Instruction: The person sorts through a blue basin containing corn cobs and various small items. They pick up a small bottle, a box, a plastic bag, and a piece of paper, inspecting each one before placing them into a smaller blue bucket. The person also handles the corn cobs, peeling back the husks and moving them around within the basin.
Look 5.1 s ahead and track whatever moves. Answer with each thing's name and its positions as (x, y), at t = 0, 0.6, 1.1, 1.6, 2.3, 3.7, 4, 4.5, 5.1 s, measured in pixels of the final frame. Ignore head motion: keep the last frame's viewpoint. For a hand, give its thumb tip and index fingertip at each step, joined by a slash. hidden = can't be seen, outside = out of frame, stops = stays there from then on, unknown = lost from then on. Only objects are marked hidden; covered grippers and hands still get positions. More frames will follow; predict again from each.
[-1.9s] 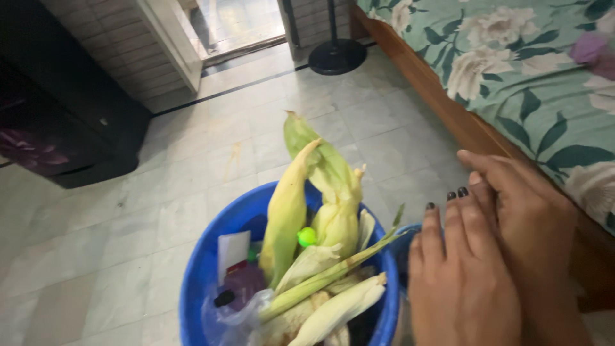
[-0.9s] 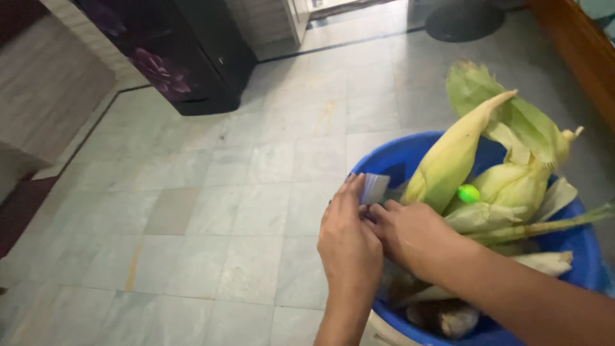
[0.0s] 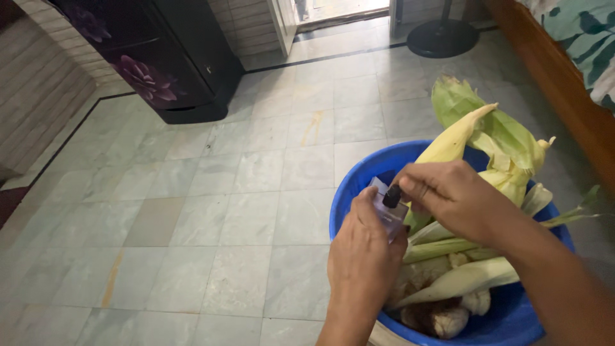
small purple bottle with black cap: (388, 213) (400, 219) (400, 225) (402, 226) (401, 220) (398, 221) (392, 219) (391, 217) (567, 233)
left hand: (402, 230)/(373, 187) (418, 231)/(392, 191) (401, 215)/(390, 196) (403, 221)/(392, 198) (413, 233)/(389, 190) (406, 237)/(391, 201) (404, 233)/(383, 196) (404, 237)/(382, 197) (511, 229)/(515, 213)
right hand: (398, 183)/(403, 190) (395, 189)/(411, 199) (405, 194)/(404, 190) (404, 196)/(405, 190) (398, 201)/(417, 196) (402, 204)/(404, 196) (409, 207)/(400, 194) (406, 217)/(410, 197) outside

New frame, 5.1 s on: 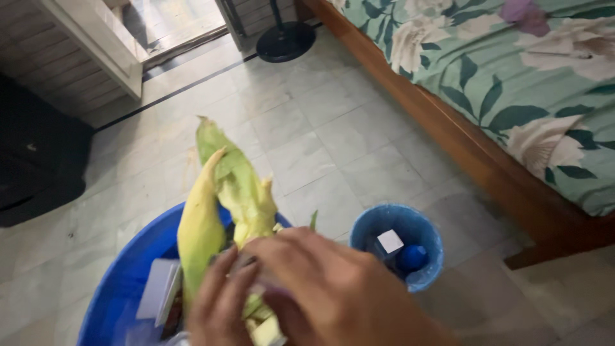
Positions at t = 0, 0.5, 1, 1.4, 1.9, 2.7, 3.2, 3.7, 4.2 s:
small purple bottle with black cap: (263, 282) (402, 219) (394, 248) hidden hidden hidden hidden hidden hidden
small green and yellow plastic toy: (228, 259) (228, 259) (228, 259) (228, 259) (228, 259) hidden hidden (144, 299) (120, 296)
left hand: (250, 278)/(245, 263) (395, 244)/(371, 213) (395, 253)/(385, 234) (395, 227)/(388, 207) (397, 274)/(381, 216) (139, 322)/(128, 287) (138, 323)/(130, 290) (175, 318)/(142, 286) (150, 304)/(126, 283)
right hand: (264, 293)/(252, 243) (400, 221)/(407, 200) (400, 250)/(400, 234) (389, 219)/(386, 200) (337, 199)/(330, 179) (220, 254)/(230, 238) (191, 269)/(195, 251) (172, 290)/(153, 284) (155, 289)/(130, 274)

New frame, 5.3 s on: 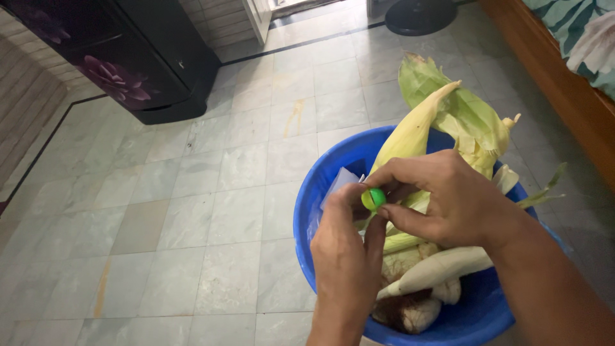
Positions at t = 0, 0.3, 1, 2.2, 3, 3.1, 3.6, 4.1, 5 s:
small green and yellow plastic toy: (373, 198) (376, 197) (377, 200) (380, 205) (436, 206) (466, 200) outside (558, 220) hidden
left hand: (381, 213)/(362, 185) (383, 210)/(366, 187) (386, 212)/(369, 201) (385, 220)/(369, 196) (372, 231)/(362, 206) (367, 230)/(360, 205) (556, 250)/(585, 232) (562, 247)/(564, 218) outside
right hand: (384, 212)/(369, 185) (388, 207)/(369, 182) (386, 212)/(371, 190) (395, 211)/(370, 193) (427, 230)/(428, 207) (450, 226)/(449, 206) outside (556, 224)/(559, 217) outside

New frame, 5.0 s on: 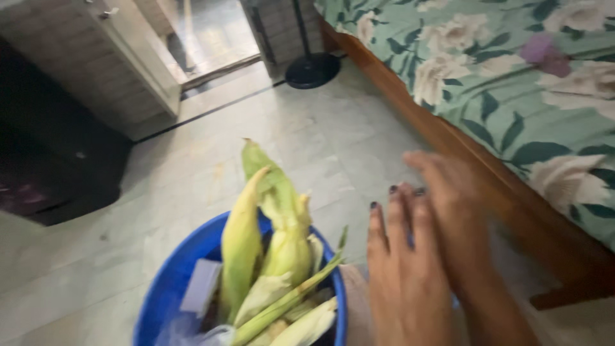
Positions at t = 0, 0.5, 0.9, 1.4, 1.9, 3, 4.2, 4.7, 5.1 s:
folded white paper with red print: (201, 286) (201, 286) (201, 286) (201, 286) (201, 286) (200, 277) (169, 284) (180, 296) (179, 297)
left hand: (427, 243)/(416, 195) (235, 307)/(191, 251) (200, 318)/(166, 271) (177, 323)/(163, 282) (161, 334)/(152, 284) (165, 335)/(157, 286) (150, 320)/(153, 301) (145, 341)/(142, 300) (170, 312)/(129, 285)
right hand: (411, 191)/(411, 162) (222, 279)/(219, 226) (172, 283)/(168, 248) (201, 263)/(199, 249) (215, 267)/(206, 254) (213, 315)/(219, 305) (191, 296)/(169, 282) (203, 272)/(174, 245) (190, 284)/(172, 245)

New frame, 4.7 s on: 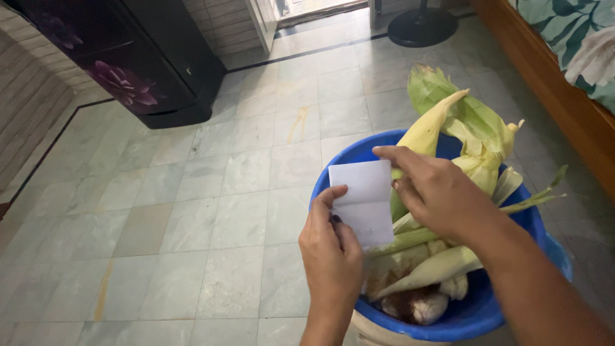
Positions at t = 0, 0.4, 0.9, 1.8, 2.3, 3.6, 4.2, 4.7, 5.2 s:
folded white paper with red print: (362, 202) (365, 202) (359, 198) (351, 205) (350, 202) (356, 214) (353, 200) (368, 197) (377, 210)
left hand: (336, 228)/(339, 192) (368, 210)/(333, 175) (390, 225)/(319, 166) (393, 232)/(307, 165) (378, 235)/(279, 174) (384, 232)/(297, 171) (354, 222)/(286, 171) (377, 219)/(319, 165) (348, 211)/(337, 191)
right hand: (396, 185)/(374, 152) (388, 191)/(375, 151) (386, 211)/(366, 161) (378, 233)/(371, 220) (385, 193)/(386, 202) (363, 240)/(355, 198) (383, 183)/(383, 182) (386, 175)/(386, 172) (395, 178)/(373, 183)

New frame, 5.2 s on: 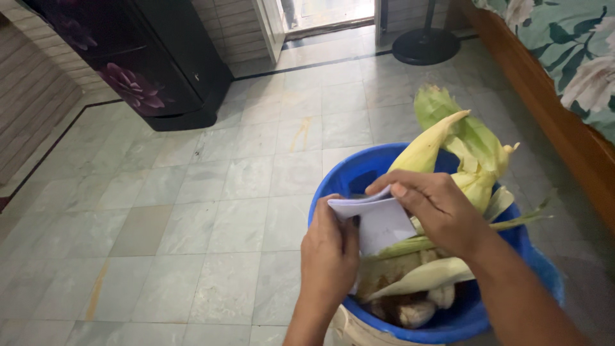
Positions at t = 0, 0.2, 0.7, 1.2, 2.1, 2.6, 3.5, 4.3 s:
folded white paper with red print: (377, 219) (375, 233) (388, 225) (614, 184) hidden hidden hidden hidden
clear plastic bag: hidden hidden (403, 253) (403, 253) (403, 253) (392, 237) (377, 213) (369, 185)
left hand: (350, 219)/(340, 199) (350, 233)/(353, 216) (359, 235)/(380, 211) (612, 263)/outside outside (389, 209)/(387, 169) (366, 232)/(353, 196) (349, 220)/(346, 175)
right hand: (396, 189)/(375, 193) (386, 208)/(370, 209) (399, 218)/(389, 203) outside outside (435, 186)/(435, 158) (397, 183)/(398, 174) (391, 186)/(390, 170)

